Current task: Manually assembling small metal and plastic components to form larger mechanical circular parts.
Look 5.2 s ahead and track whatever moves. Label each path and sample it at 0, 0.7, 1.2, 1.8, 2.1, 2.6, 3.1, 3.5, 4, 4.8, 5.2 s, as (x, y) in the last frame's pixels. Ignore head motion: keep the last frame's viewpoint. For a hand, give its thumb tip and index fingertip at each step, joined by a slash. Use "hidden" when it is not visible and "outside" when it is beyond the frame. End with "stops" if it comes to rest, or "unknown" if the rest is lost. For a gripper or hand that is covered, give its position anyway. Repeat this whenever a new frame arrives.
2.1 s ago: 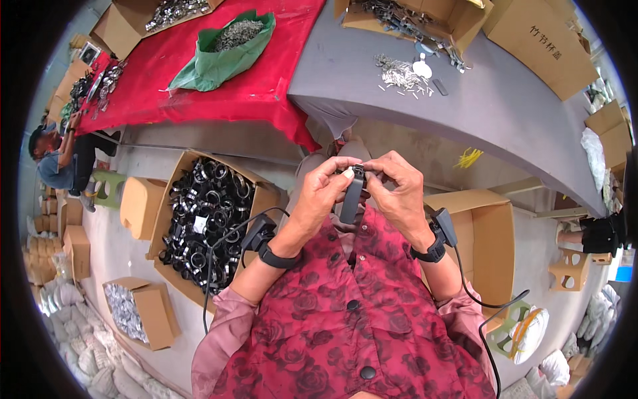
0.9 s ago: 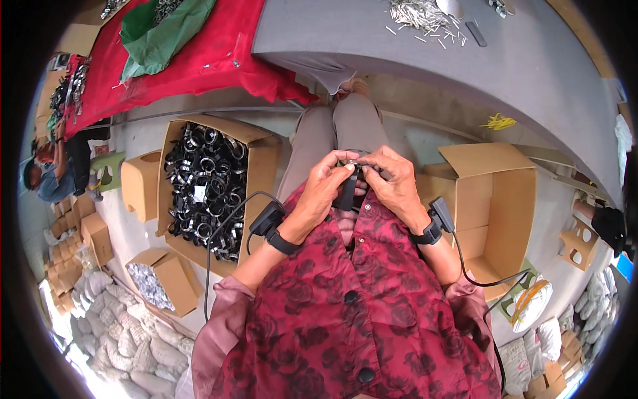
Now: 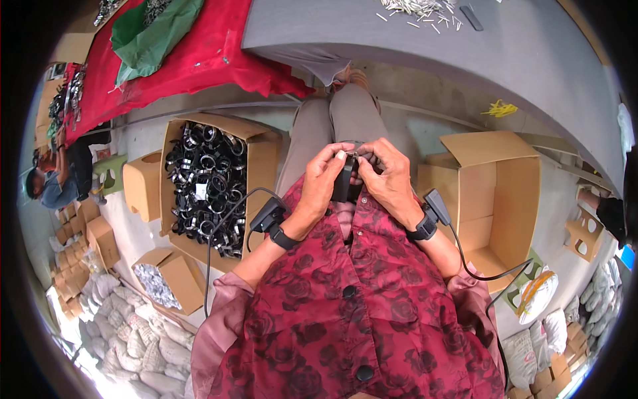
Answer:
black plastic ring with handle and metal hinge: (346, 176) (348, 174) (350, 174) (353, 173) (353, 173) (353, 173) (357, 173) (359, 172) (362, 172) (362, 171) (357, 172)
left hand: (342, 153)/(353, 146) (344, 150)/(355, 144) (344, 149)/(355, 145) (347, 148)/(358, 143) (347, 150)/(357, 143) (348, 147)/(358, 143) (354, 146)/(362, 142) (354, 146)/(363, 141) (357, 150)/(366, 144) stops
right hand: (363, 162)/(360, 152) (366, 158)/(361, 150) (368, 158)/(364, 150) (370, 159)/(368, 151) (371, 157)/(367, 150) (365, 158)/(364, 151) (367, 158)/(363, 148) stops

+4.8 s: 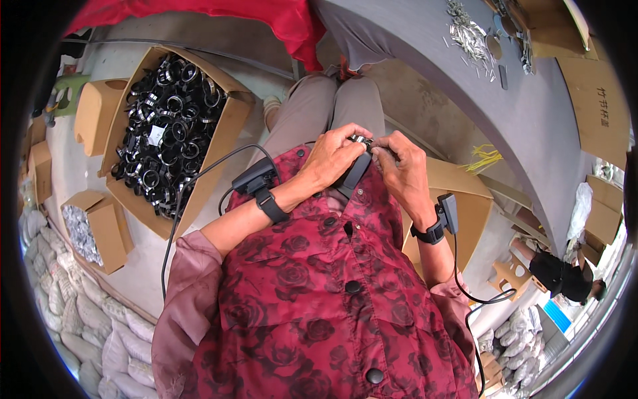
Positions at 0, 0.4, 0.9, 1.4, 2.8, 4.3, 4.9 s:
right hand: (378, 150)/(376, 145) (372, 153)/(368, 148) (371, 153)/(364, 148) (371, 152)/(362, 148) (374, 155)/(373, 145) (392, 160)/(382, 152) (387, 162)/(387, 153)

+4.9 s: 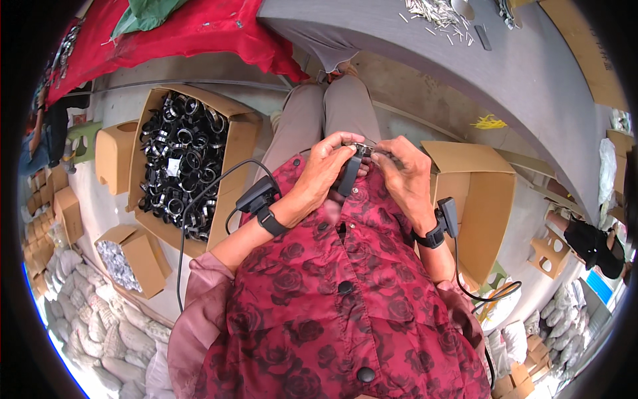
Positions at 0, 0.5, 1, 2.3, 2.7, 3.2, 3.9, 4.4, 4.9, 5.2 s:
right hand: (381, 156)/(379, 147) (374, 153)/(375, 147) (369, 154)/(371, 150) (368, 152)/(370, 148) (370, 152)/(372, 149) (368, 152)/(371, 146) (371, 153)/(375, 147) (373, 153)/(375, 150) (368, 153)/(372, 150) (366, 153)/(370, 152)

